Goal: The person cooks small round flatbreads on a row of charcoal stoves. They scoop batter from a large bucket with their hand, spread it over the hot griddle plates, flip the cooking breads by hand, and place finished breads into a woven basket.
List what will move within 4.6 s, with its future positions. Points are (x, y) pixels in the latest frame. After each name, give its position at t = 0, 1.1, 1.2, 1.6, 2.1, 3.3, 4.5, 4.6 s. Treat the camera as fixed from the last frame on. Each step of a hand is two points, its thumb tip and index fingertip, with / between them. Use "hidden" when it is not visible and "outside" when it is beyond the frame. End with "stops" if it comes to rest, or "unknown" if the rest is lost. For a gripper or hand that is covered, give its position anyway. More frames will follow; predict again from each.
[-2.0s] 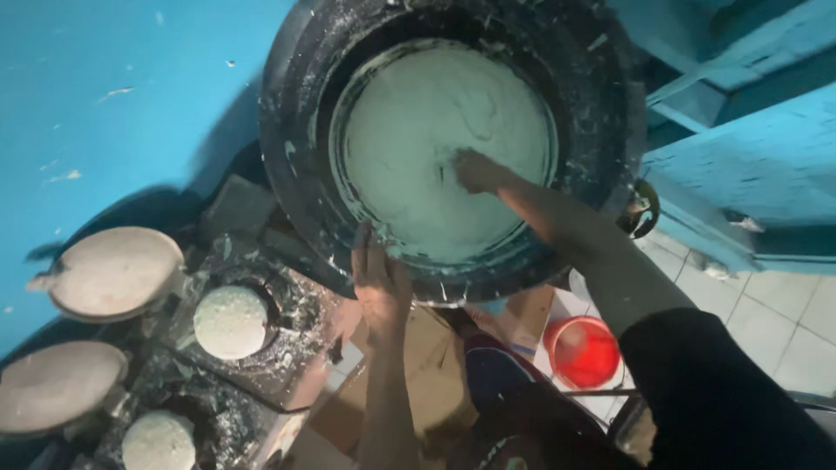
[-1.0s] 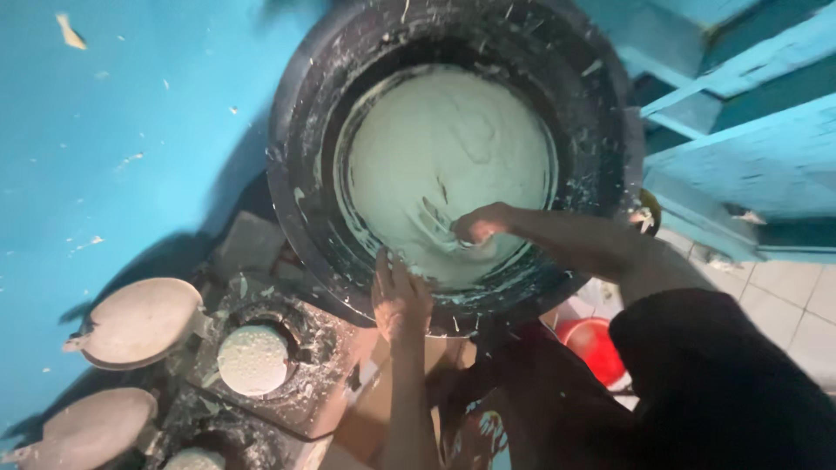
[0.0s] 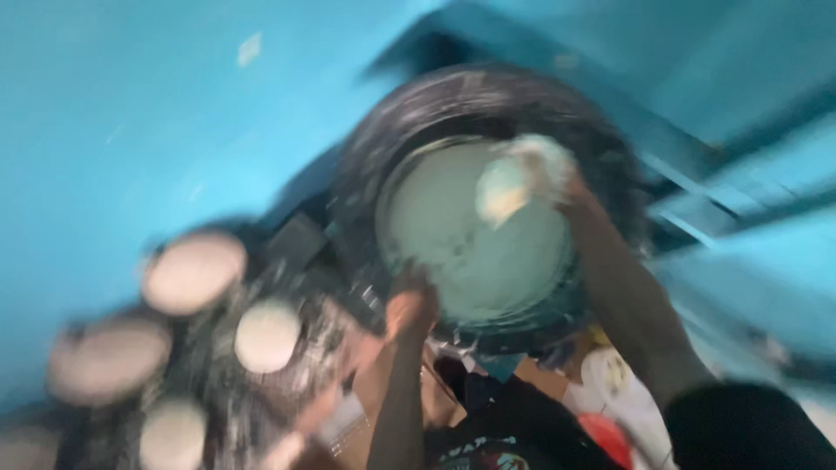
lump of sticky white dough: (512, 185) outside outside outside outside outside outside outside
left hand: (434, 285)/(429, 263) outside outside outside outside outside outside outside
right hand: (504, 174)/(496, 159) outside outside outside outside outside outside outside

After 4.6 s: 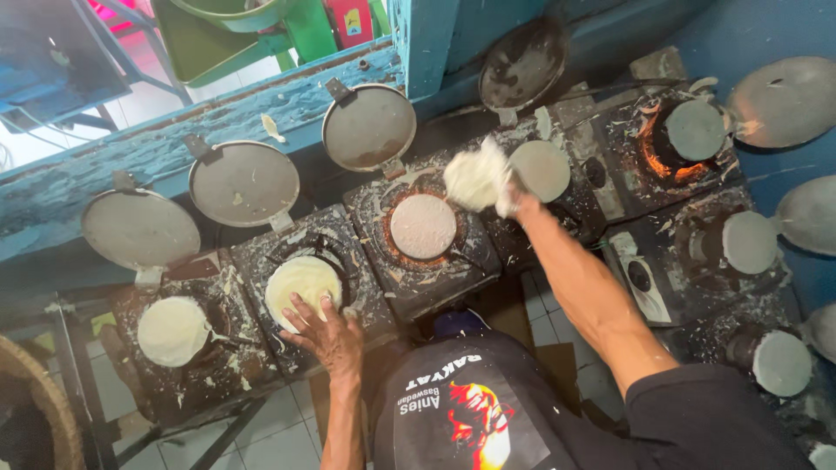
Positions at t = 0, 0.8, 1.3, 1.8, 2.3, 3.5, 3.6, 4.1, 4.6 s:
lump of sticky white dough: (477, 178) (439, 292) (353, 348) (378, 365) (328, 355) (302, 309) (302, 282) (338, 264) (331, 275)
thin round flatbread: (303, 290) (125, 297) (171, 326) (130, 334) outside outside outside outside outside
left hand: (347, 314)/(326, 297) (138, 327)/(124, 310) (203, 365)/(186, 338) (99, 353)/(108, 333) outside outside outside (177, 402)/(158, 388) (195, 380)/(178, 357)
right hand: (479, 170)/(470, 167) (466, 259)/(424, 262) (362, 319)/(337, 313) (398, 337)/(361, 332) (335, 311)/(300, 324) (294, 316)/(287, 300) (296, 289)/(288, 270) (328, 281)/(339, 278) (305, 278)/(313, 262)

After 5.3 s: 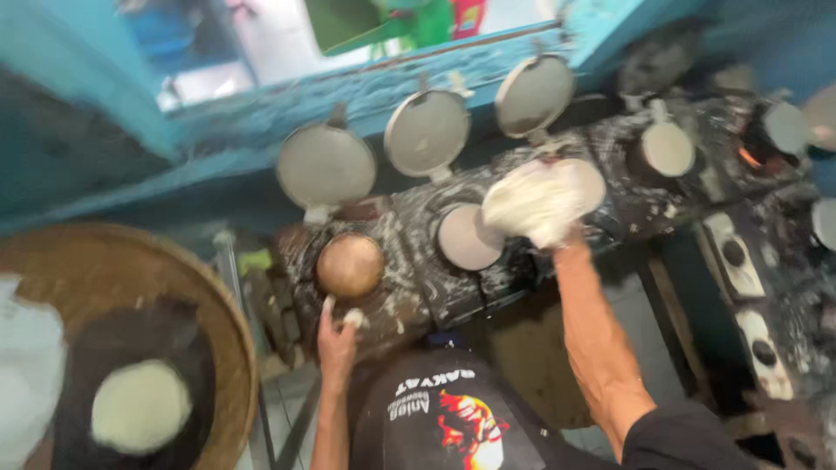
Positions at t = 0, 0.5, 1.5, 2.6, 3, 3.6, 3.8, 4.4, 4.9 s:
lump of sticky white dough: (536, 202) (338, 253) (342, 274) (535, 301) (726, 460) outside outside hidden hidden
left hand: (351, 321)/(331, 300) (365, 327)/(343, 306) (365, 330)/(345, 306) (397, 357)/(392, 332) (554, 373)/(555, 354) outside outside outside outside
right hand: (531, 186)/(523, 171) (340, 272)/(332, 256) (333, 274)/(315, 259) (553, 260)/(513, 286) (749, 462)/(702, 445) outside outside outside outside

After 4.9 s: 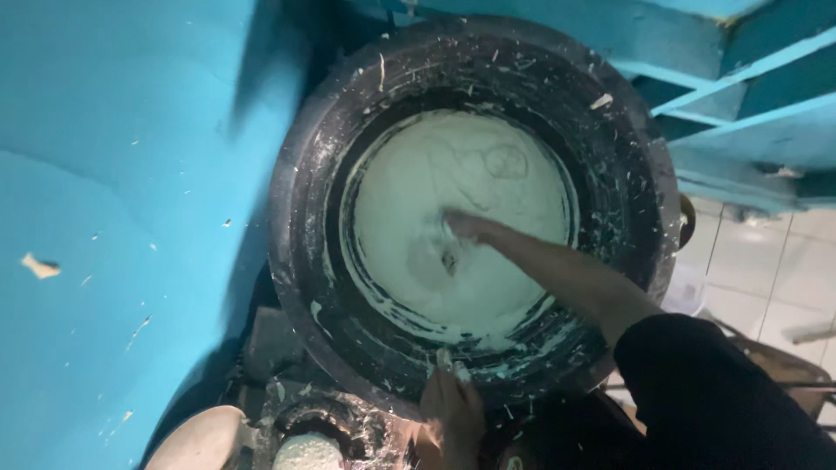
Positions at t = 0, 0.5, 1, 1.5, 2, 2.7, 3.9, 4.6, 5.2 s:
lump of sticky white dough: hidden hidden (525, 265) (536, 166) (498, 213) (526, 316) outside (321, 438) outside
thin round flatbread: (308, 456) (308, 456) (308, 456) (308, 456) outside (315, 448) (270, 447) outside outside
left hand: (460, 374)/(441, 349) (458, 374)/(441, 353) (462, 368)/(450, 348) (457, 367)/(452, 353) (342, 453)/(309, 468) outside outside outside outside
right hand: (437, 254)/(439, 254) (458, 272)/(457, 269) (521, 270)/(517, 267) (537, 185)/(529, 178) (485, 225)/(479, 213) (525, 310)/(521, 285) (417, 452)/(404, 457) (319, 458)/(307, 439) outside

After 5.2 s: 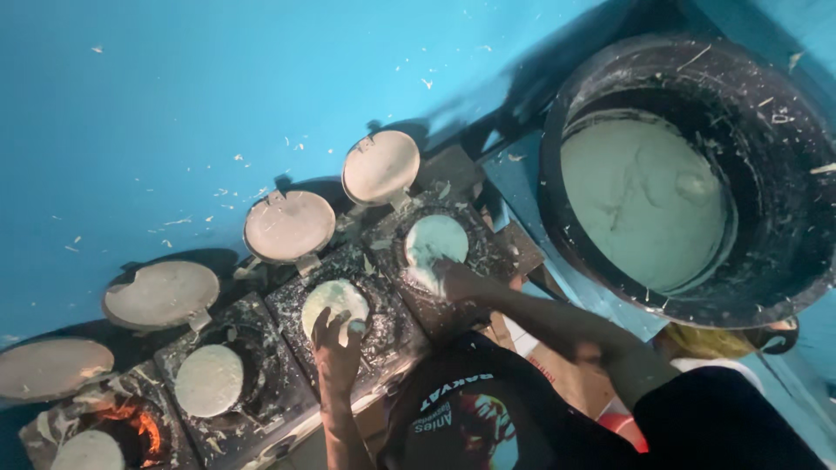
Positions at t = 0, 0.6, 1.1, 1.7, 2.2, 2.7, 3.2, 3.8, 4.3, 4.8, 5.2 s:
lump of sticky white dough: (426, 268) (466, 213) (505, 251) (507, 280) (493, 371) (466, 420) (498, 385) (503, 388) (483, 399) (460, 346) (339, 295)
thin round flatbread: (334, 311) (335, 310) (332, 313) (336, 313) (343, 314) (337, 314) (341, 313) (339, 316) (342, 309) (246, 303) (217, 374)
left hand: (354, 328)/(344, 313) (355, 318)/(343, 311) (341, 317)/(325, 322) (348, 329)/(323, 312) (345, 328)/(341, 316) (370, 325)/(352, 311) (352, 347)/(349, 322) (345, 347)/(346, 317) (345, 333)/(341, 323) (223, 324)/(220, 297) (244, 404)/(234, 395)
right hand: (427, 291)/(414, 269) (476, 195)/(456, 185) (499, 232)/(477, 225) (503, 271)/(484, 261) (511, 338)/(475, 326) (482, 409)/(443, 389) (498, 365)/(475, 345) (526, 356)/(491, 344) (520, 400)/(489, 365) (455, 317)/(439, 314) (322, 331)/(326, 304)

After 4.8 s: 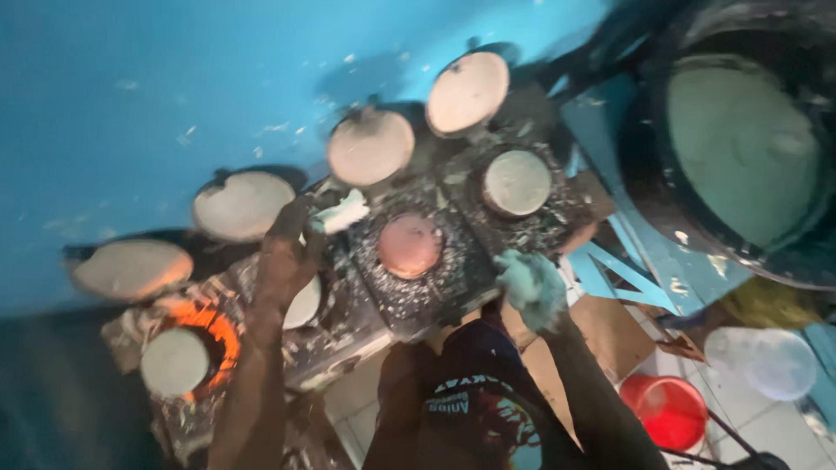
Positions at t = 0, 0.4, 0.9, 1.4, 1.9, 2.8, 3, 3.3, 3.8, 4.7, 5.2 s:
lump of sticky white dough: (530, 285) (407, 226) (408, 246) (400, 285) (421, 229) (416, 227) (350, 272) (293, 281) (311, 288) (320, 292) (347, 247)
thin round flatbread: (341, 213) (287, 289) (285, 293) (289, 290) (288, 288) (198, 321) (108, 438) outside outside outside hidden
left hand: (313, 234)/(311, 206) (310, 321)/(302, 312) (320, 331)/(297, 299) (315, 335)/(314, 328) (322, 305)/(294, 290) (207, 342)/(186, 330) outside/(129, 464) outside outside (224, 402)/(199, 394) (191, 362)/(174, 360)
right hand: (530, 255)/(508, 253) (389, 259)/(393, 233) (395, 264)/(397, 237) (398, 292)/(390, 267) (416, 247)/(410, 224) (409, 228)/(389, 227) (334, 263)/(322, 269) (291, 299)/(275, 289) (309, 294)/(292, 276) (335, 283)/(321, 278) (354, 257)/(341, 249)

